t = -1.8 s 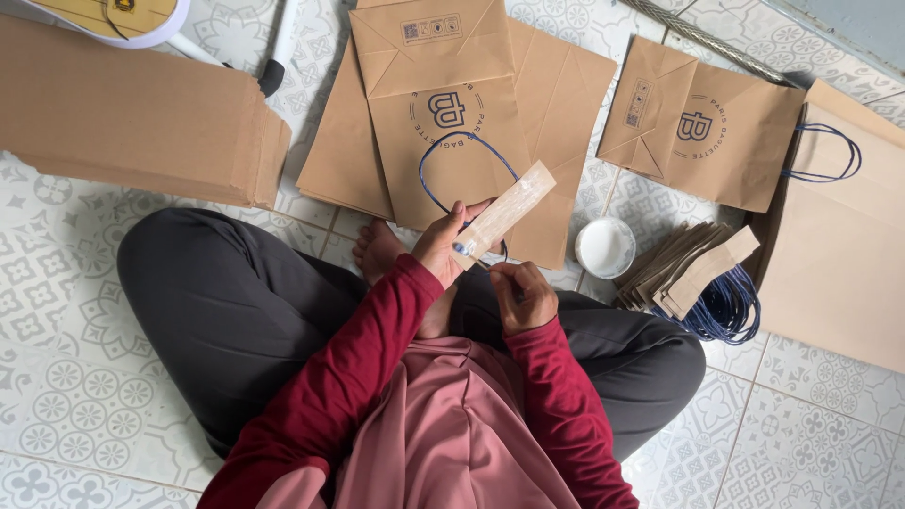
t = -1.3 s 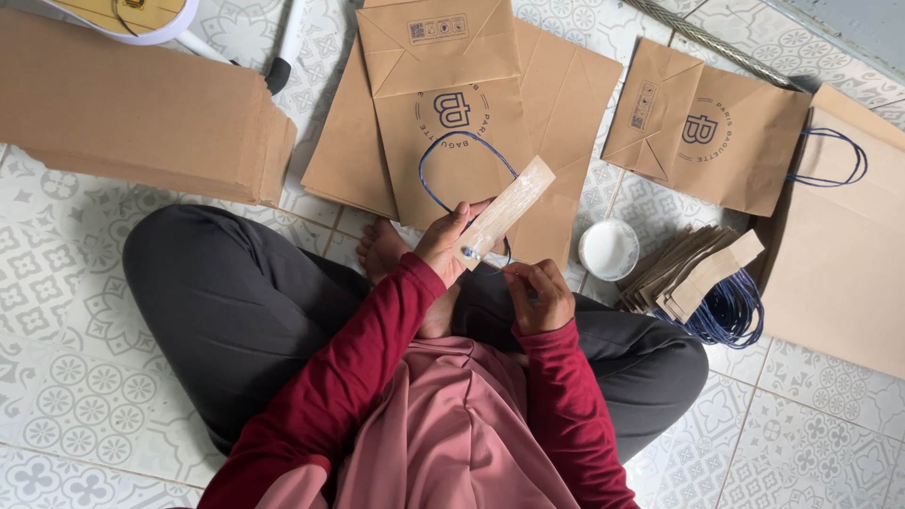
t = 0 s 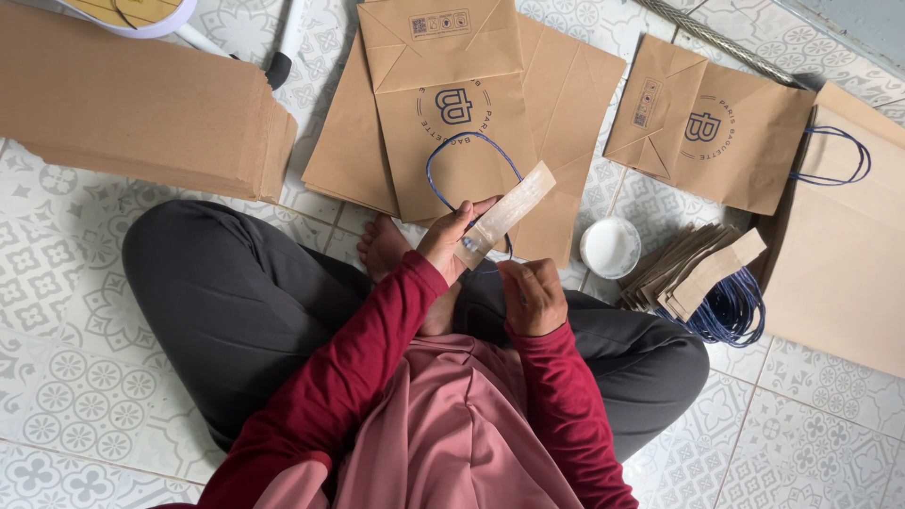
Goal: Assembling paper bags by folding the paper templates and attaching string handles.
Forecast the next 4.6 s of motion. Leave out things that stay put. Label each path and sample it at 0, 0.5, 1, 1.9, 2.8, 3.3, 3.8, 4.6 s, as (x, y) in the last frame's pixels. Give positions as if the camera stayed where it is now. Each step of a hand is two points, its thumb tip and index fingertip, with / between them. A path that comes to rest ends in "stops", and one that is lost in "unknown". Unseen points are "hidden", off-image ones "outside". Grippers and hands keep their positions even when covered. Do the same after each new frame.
blue string handle with paper strip: (492, 195) (493, 196) (487, 193) (501, 205) (608, 242) (545, 246) (524, 233) (589, 239)
small glue brush: (492, 254) (489, 263) (489, 267) (612, 261) stops
left hand: (470, 202)/(498, 200) (470, 203)/(498, 200) (465, 199)/(495, 198) (487, 208)/(510, 204) (423, 193)/(435, 246) (500, 248)/(502, 243) (484, 237)/(482, 231) (458, 192)/(453, 188)
right hand: (505, 268)/(499, 264) (500, 272)/(496, 271) (509, 273)/(505, 271) (613, 236)/(621, 219) (603, 236)/(603, 237) (508, 252)/(496, 257) (547, 246)/(552, 243) (599, 247)/(606, 248)

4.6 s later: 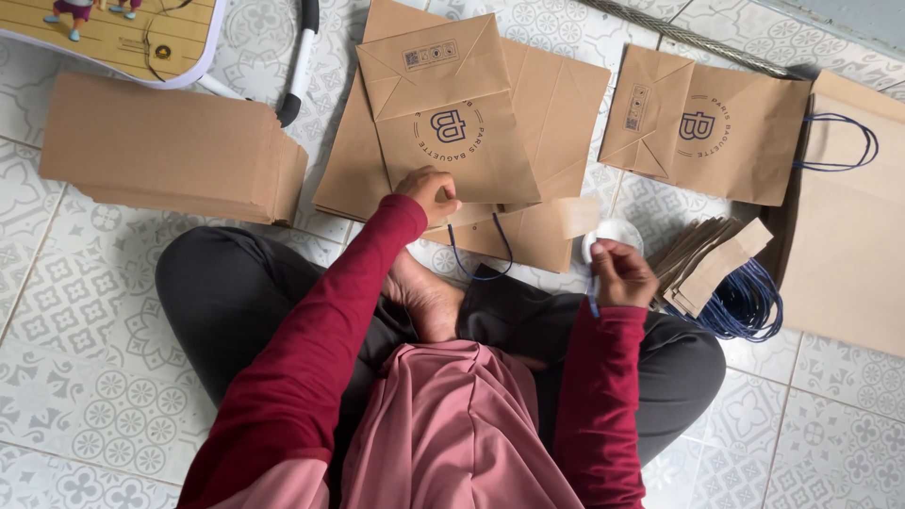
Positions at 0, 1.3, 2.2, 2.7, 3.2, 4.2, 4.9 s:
blue string handle with paper strip: (584, 236) (481, 244) (478, 250) (479, 254) (483, 253) (470, 145) (470, 132)
left hand: (456, 202)/(451, 199) (454, 207)/(457, 203) (447, 216)/(453, 210) (449, 220)/(455, 212) (450, 233)/(457, 212) (426, 171)/(430, 164) (429, 163)/(433, 147)
right hand: (594, 243)/(602, 244) (502, 221)/(504, 216) (502, 223)/(503, 219) (504, 225)/(504, 219) (506, 223)/(509, 217) (504, 150)/(504, 149) (506, 149)/(505, 149)

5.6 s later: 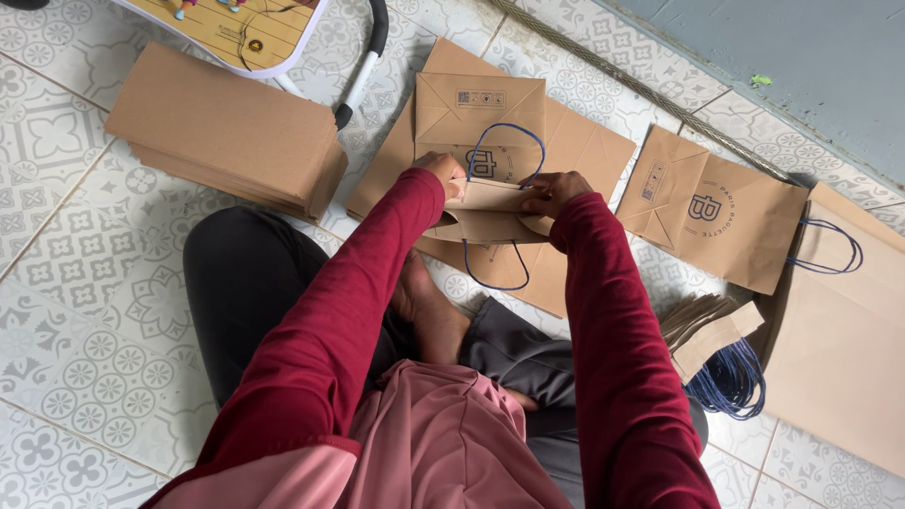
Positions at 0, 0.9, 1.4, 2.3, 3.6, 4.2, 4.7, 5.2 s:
blue string handle with paper strip: (502, 173) (503, 184) (501, 182) (506, 186) (474, 297) (474, 297) (474, 297) hidden
left hand: (460, 195)/(465, 182) (472, 195)/(474, 185) (466, 196)/(466, 186) (455, 203)/(455, 199) (479, 222)/(481, 186) (477, 246)/(485, 206) (474, 246)/(480, 209) (471, 279)/(481, 236)
right hand: (527, 207)/(523, 188) (513, 209)/(517, 191) (515, 199)/(517, 194) (528, 207)/(532, 202) (486, 213)/(489, 180) (483, 216)/(486, 182) (482, 233)/(494, 202) (479, 237)/(491, 205)

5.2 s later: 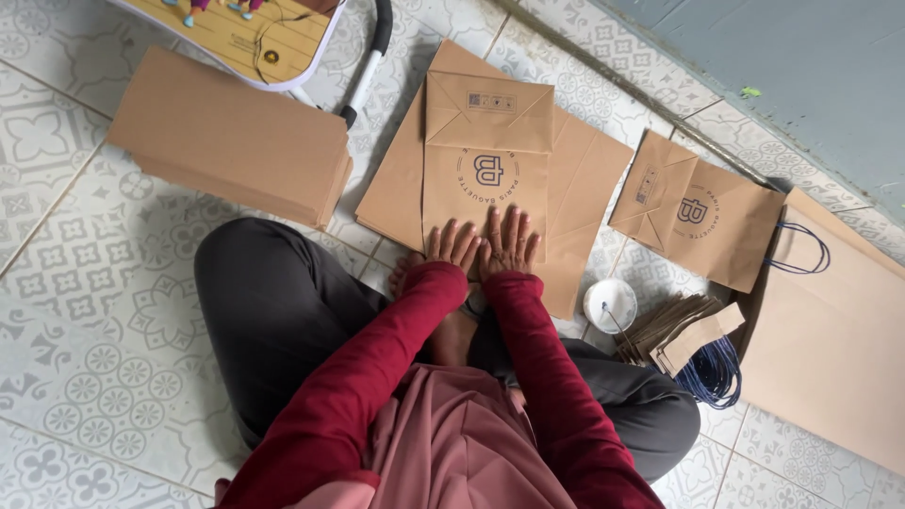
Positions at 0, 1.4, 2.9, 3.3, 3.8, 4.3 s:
blue string handle with paper strip: hidden hidden (631, 186) (652, 161) outside (850, 237)
brown printed paper bag: (488, 167) (488, 167) (495, 176) (519, 179) (746, 168) (735, 202)
left hand: (474, 279)/(483, 236) (462, 257)/(460, 242) (433, 211)/(408, 207) (434, 218)/(422, 205) (653, 197)/(641, 165) (641, 210)/(641, 185)
right hand: (483, 238)/(494, 206) (461, 232)/(488, 199) (545, 254)/(595, 249) (567, 240)/(599, 227) (771, 262)/(827, 256) (767, 278)/(801, 272)

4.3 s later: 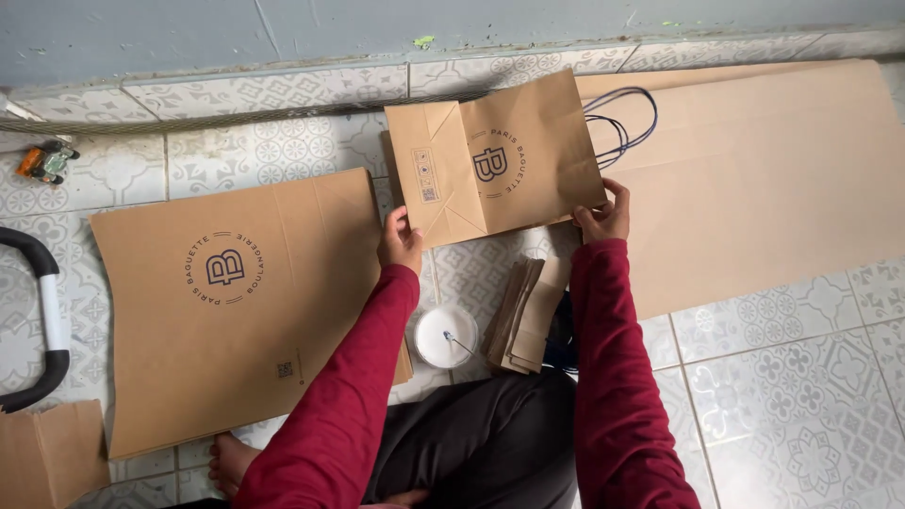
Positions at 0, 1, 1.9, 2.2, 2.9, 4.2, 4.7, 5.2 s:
blue string handle with paper strip: (618, 117) (592, 144) stops
brown printed paper bag: (493, 161) (475, 174) (394, 236) stops
printed paper bag template sheet: (243, 304) (243, 304) (243, 304) (243, 304) (247, 290) (175, 262) (208, 280) (212, 295)
left hand: (420, 230)/(402, 207) (430, 238)/(406, 210) (169, 376)/(125, 358) (159, 376)/(110, 364) (147, 377)/(113, 361) (58, 360)/(62, 364) (131, 365)/(128, 372) (171, 376)/(139, 351)
right hand: (579, 208)/(604, 180) (579, 205)/(596, 184) (351, 322)/(381, 285) (343, 327)/(367, 288) (399, 272)/(405, 275) (363, 272)/(376, 278) (250, 362)/(218, 345) (240, 377)/(221, 352)

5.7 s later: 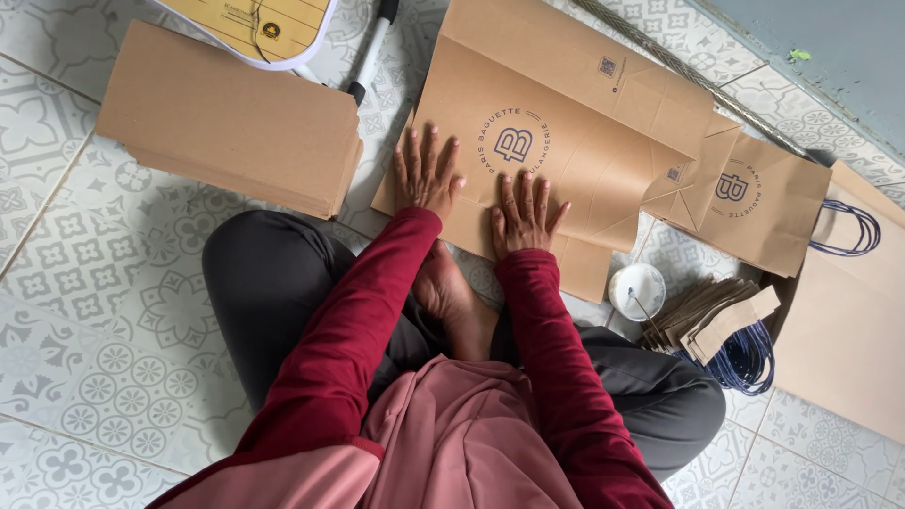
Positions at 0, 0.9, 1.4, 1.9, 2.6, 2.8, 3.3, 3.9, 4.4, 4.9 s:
printed paper bag template sheet: (552, 137) (546, 145) (604, 225) (551, 257) (543, 262) (535, 260) (529, 205) (574, 198) (567, 149) (626, 226)
left hand: (463, 178)/(456, 140) (467, 30)/(440, 24) (481, 176)/(470, 168) (431, 266)/(414, 278) (484, 244)/(469, 157) (503, 211)/(501, 205) (422, 62)/(419, 54) outside (830, 216)/(831, 221) (506, 71)/(506, 95)
right hand: (495, 210)/(504, 177) (481, 240)/(483, 207) (580, 220)/(608, 185) (489, 275)/(492, 221) (511, 236)/(522, 226) (528, 226)/(540, 223) (715, 232)/(718, 230) (846, 258)/(856, 255) (861, 247)/(867, 244) outside

